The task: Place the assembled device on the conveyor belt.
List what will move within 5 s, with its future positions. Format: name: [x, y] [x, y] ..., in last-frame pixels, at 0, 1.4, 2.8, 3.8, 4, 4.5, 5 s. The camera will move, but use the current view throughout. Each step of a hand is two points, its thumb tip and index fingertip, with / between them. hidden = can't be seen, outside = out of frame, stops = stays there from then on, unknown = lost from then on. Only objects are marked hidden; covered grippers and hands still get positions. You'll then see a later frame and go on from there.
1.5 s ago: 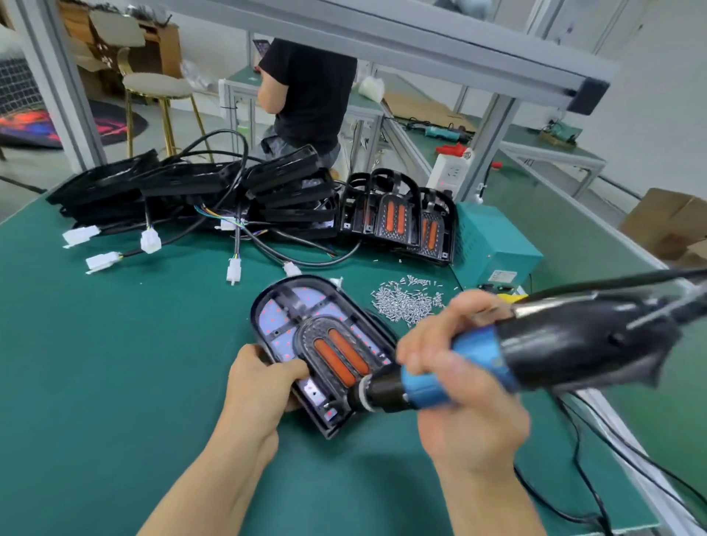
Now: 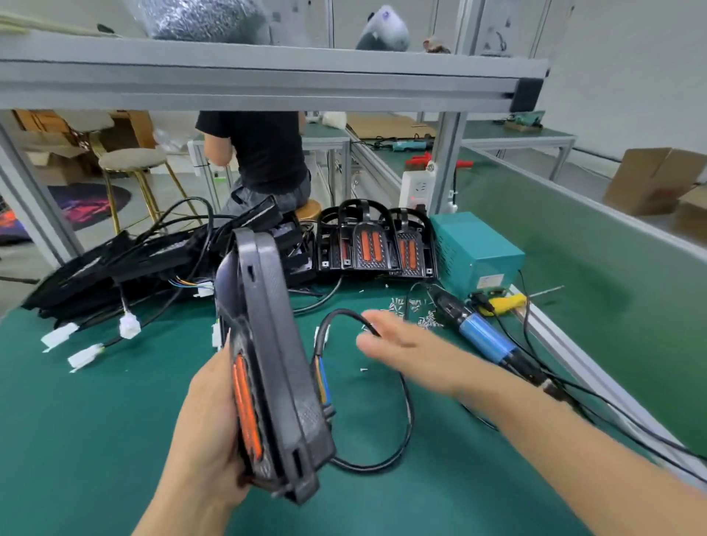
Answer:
assembled black lamp with cable: [271, 365] [373, 268] [701, 325] outside outside outside outside
left hand: [263, 329]/[295, 343] [389, 394]/[381, 403] [632, 299]/[655, 282] outside outside [591, 320]/[580, 324] [417, 306]/[407, 282]
right hand: [354, 340]/[353, 335] [383, 322]/[383, 255] outside outside outside [623, 305]/[655, 290] [440, 291]/[457, 265]

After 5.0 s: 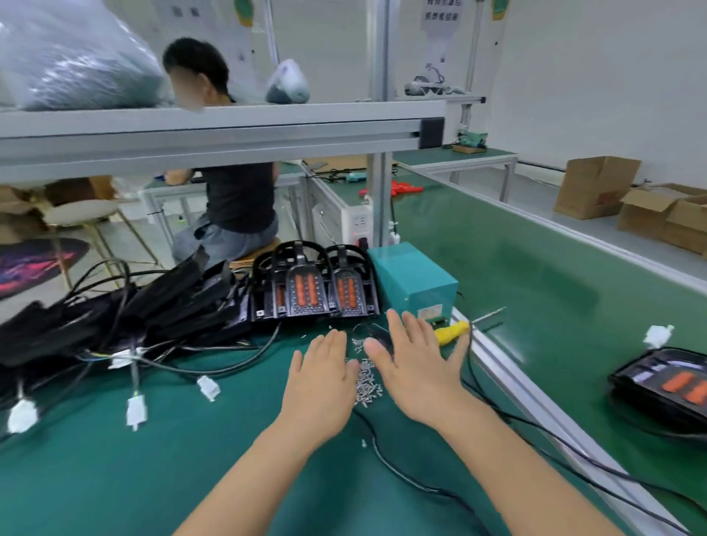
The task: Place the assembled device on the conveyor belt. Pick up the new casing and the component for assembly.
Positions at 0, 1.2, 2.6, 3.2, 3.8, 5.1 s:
black casing with LED board: [177, 282] [167, 278] [187, 443] [218, 524] [227, 525] [203, 531]
black cover with orange strips: [304, 287] [304, 287] [304, 287] [304, 287] [304, 287] [239, 433]
left hand: [350, 352]/[342, 326] [146, 297]/[137, 269] [150, 428]/[143, 367] [194, 475]/[194, 449] [207, 477]/[207, 458] [154, 433]/[196, 444]
right hand: [369, 335]/[390, 303] [178, 246]/[208, 246] [252, 446]/[234, 420] [274, 516]/[269, 495] [257, 471]/[271, 480] outside/[263, 387]

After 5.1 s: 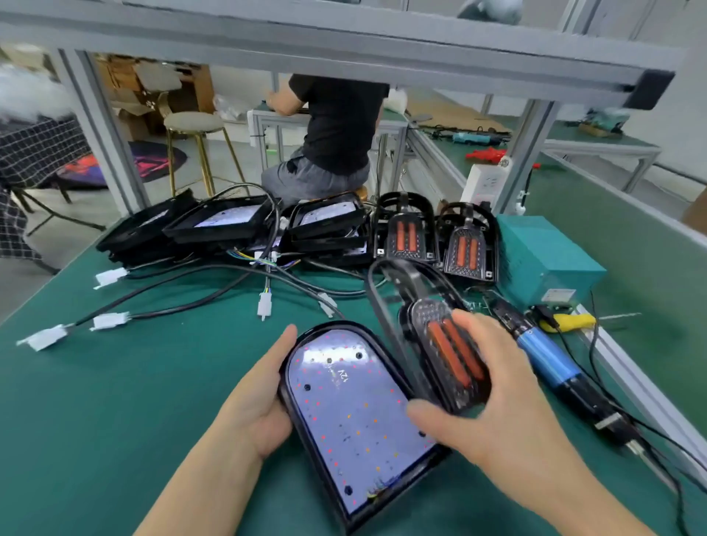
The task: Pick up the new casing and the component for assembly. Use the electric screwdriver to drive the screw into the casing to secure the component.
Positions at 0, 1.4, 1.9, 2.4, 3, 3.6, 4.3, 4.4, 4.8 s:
blue and black electric screwdriver: [547, 357] [547, 357] [540, 347] [565, 330] [582, 304] [654, 278] [685, 290] [686, 295] [657, 304]
black casing with LED board: [356, 418] [358, 426] [367, 417] [407, 402] [407, 402] [407, 402] [374, 404] [378, 412] [378, 412]
black cover with orange strips: [442, 345] [366, 416] [370, 418] [440, 418] [440, 418] [440, 418] [402, 413] [389, 411] [389, 411]
left hand: [301, 326]/[337, 346] [319, 346]/[306, 332] [319, 351]/[302, 329] [476, 346]/[474, 302] [564, 384]/[568, 294] [527, 337]/[503, 269] [431, 368]/[415, 348] [430, 336]/[421, 326] [429, 373]/[438, 364]
right hand: [408, 429]/[437, 312] [349, 448]/[358, 366] [524, 366]/[548, 355] [532, 336]/[526, 319] [617, 222]/[527, 264] [627, 234]/[612, 234] [639, 257]/[661, 221] [634, 262]/[655, 224] [614, 270]/[636, 235]

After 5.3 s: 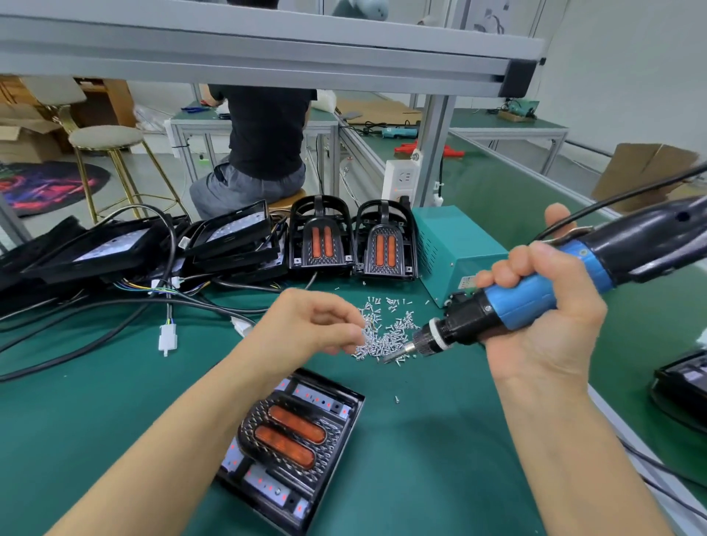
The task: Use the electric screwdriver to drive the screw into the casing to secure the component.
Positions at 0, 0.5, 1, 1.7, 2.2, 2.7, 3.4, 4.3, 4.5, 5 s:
blue and black electric screwdriver: [544, 287] [489, 293] [479, 299] [485, 303] [471, 313] [480, 313] [464, 332] [434, 330] [415, 331] [391, 314]
black casing with LED board: [285, 444] [285, 444] [285, 444] [285, 444] [285, 444] [285, 444] [285, 429] [285, 418] stops
black cover with orange strips: [287, 435] [287, 435] [287, 435] [287, 435] [287, 435] [287, 435] [296, 426] [297, 415] stops
small silver screw: [363, 337] [290, 387] [289, 396] [293, 393] [293, 387] [292, 386] [333, 412] [330, 415] [326, 417] [321, 416]
left hand: [364, 341]/[364, 337] [291, 409]/[301, 387] [285, 416]/[299, 399] [292, 409]/[301, 392] [287, 397]/[295, 382] [232, 394]/[210, 355] [235, 424]/[194, 413] [235, 395]/[206, 385] [237, 395]/[210, 382] [237, 395]/[212, 382]
right hand: [521, 249]/[540, 210] [484, 238]/[491, 200] [462, 248]/[473, 204] [465, 251]/[477, 203] [456, 269]/[473, 221] [469, 269]/[487, 221] [440, 303]/[456, 251] [411, 306]/[424, 258] [394, 304]/[405, 274] [369, 276]/[387, 246]

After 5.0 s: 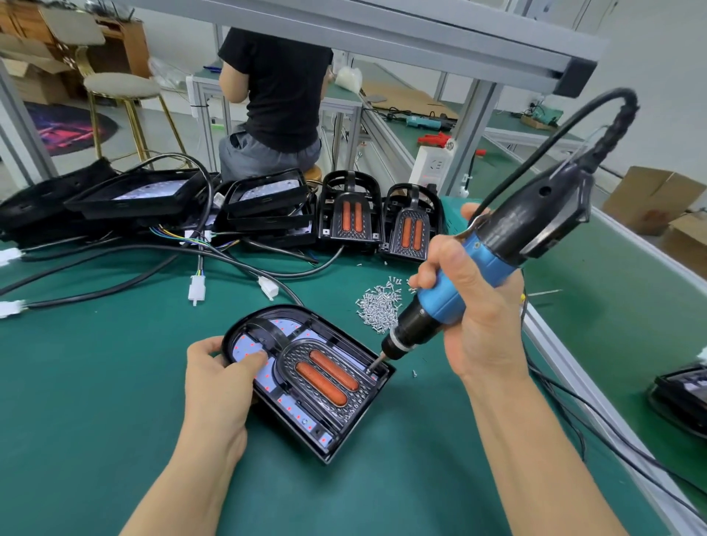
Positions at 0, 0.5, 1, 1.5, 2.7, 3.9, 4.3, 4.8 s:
blue and black electric screwdriver: [464, 276] [435, 247] [452, 256] [470, 291] [579, 281] [675, 304] [558, 269] [480, 265]
small silver screw: hidden hidden hidden hidden hidden [408, 328] [324, 341] [294, 348]
left hand: [264, 350]/[240, 334] [265, 350]/[242, 333] [265, 349]/[240, 332] [264, 350]/[237, 332] [239, 363]/[226, 322] [412, 343]/[408, 330] [327, 354]/[333, 336] [310, 374]/[302, 346]
right hand: [430, 243]/[455, 216] [418, 209]/[493, 159] [423, 229]/[436, 208] [437, 272]/[445, 243] [578, 231]/[590, 224] outside [588, 179]/[588, 196] [488, 207]/[495, 193]

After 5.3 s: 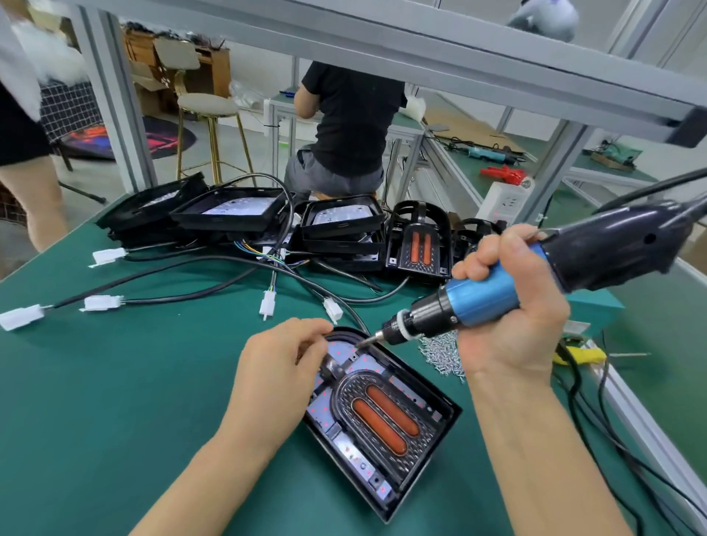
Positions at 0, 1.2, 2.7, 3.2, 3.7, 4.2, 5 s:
blue and black electric screwdriver: [499, 288] [536, 295] [677, 336] [641, 317] [569, 300] [475, 311] [466, 332]
small silver screw: hidden hidden hidden [392, 349] [343, 355] [308, 369] [314, 392]
left hand: [320, 340]/[337, 332] [389, 319]/[400, 320] [419, 328]/[426, 332] [385, 359]/[394, 347] [345, 372]/[354, 356] [308, 381]/[315, 372] [299, 367]/[300, 361]
right hand: [486, 245]/[512, 241] [502, 256]/[540, 251] [631, 285]/[688, 282] [684, 261]/[688, 258] [602, 236]/[602, 233] [466, 260]/[489, 253] [451, 291]/[475, 280]

